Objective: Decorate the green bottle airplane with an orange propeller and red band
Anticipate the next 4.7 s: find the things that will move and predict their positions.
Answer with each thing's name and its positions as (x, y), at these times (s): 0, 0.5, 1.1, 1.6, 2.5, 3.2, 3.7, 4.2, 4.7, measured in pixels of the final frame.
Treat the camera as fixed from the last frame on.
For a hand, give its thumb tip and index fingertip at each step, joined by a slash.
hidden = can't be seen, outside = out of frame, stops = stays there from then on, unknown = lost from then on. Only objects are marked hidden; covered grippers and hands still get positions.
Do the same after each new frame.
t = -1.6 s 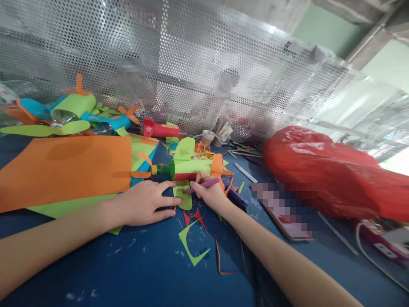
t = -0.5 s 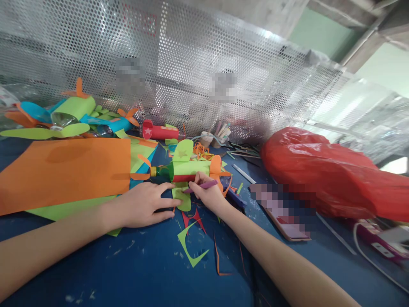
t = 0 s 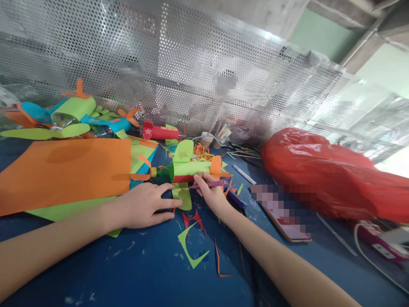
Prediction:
purple pen: (208, 184) (204, 186) (205, 186) (205, 186) (201, 189) (201, 189) (201, 189) (201, 189) (207, 185)
right hand: (193, 176)/(198, 184) (190, 182)/(197, 186) (191, 183)/(197, 186) (192, 181)/(199, 185) (184, 186)/(193, 189) (184, 186)/(193, 190) (185, 185)/(193, 190) (185, 185)/(193, 189) (191, 182)/(199, 187)

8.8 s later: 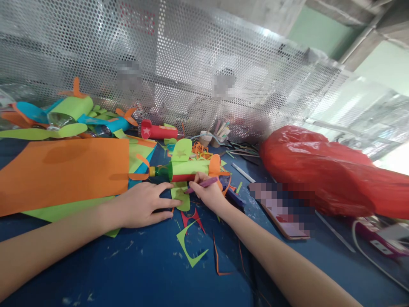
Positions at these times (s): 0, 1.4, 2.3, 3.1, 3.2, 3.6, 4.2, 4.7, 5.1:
purple pen: (203, 184) (203, 185) (203, 185) (203, 185) (204, 184) (204, 184) (204, 184) (220, 180) (247, 169)
right hand: (189, 183)/(197, 187) (190, 184)/(198, 187) (190, 185)/(198, 188) (191, 185)/(199, 187) (191, 184)/(200, 187) (192, 185)/(200, 187) (192, 185)/(200, 188) (207, 166)/(209, 174) (240, 148)/(233, 156)

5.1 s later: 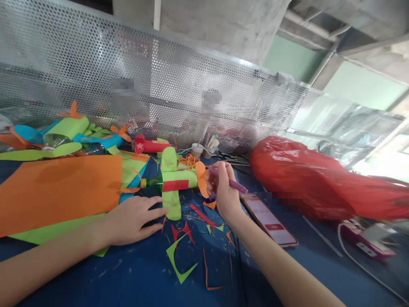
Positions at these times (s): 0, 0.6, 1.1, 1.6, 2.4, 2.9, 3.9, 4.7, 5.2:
green bottle airplane with red band: (171, 182) (171, 182) (171, 182) (171, 182) (174, 181) (165, 182) (147, 184) stops
purple pen: (228, 180) (212, 185) (225, 181) (239, 183) (241, 180) (228, 180) (196, 198) (198, 197) (195, 199)
left hand: (160, 223)/(168, 213) (170, 216)/(167, 211) (196, 221)/(195, 200) (202, 222)/(205, 221) (190, 186)/(190, 174) unknown
right hand: (220, 161)/(216, 168) (197, 172)/(192, 181) (216, 163)/(209, 176) (228, 162)/(219, 173) (233, 163)/(230, 171) (220, 170)/(215, 171) (182, 191)/(187, 194) (186, 190)/(192, 193) (183, 192)/(189, 196)

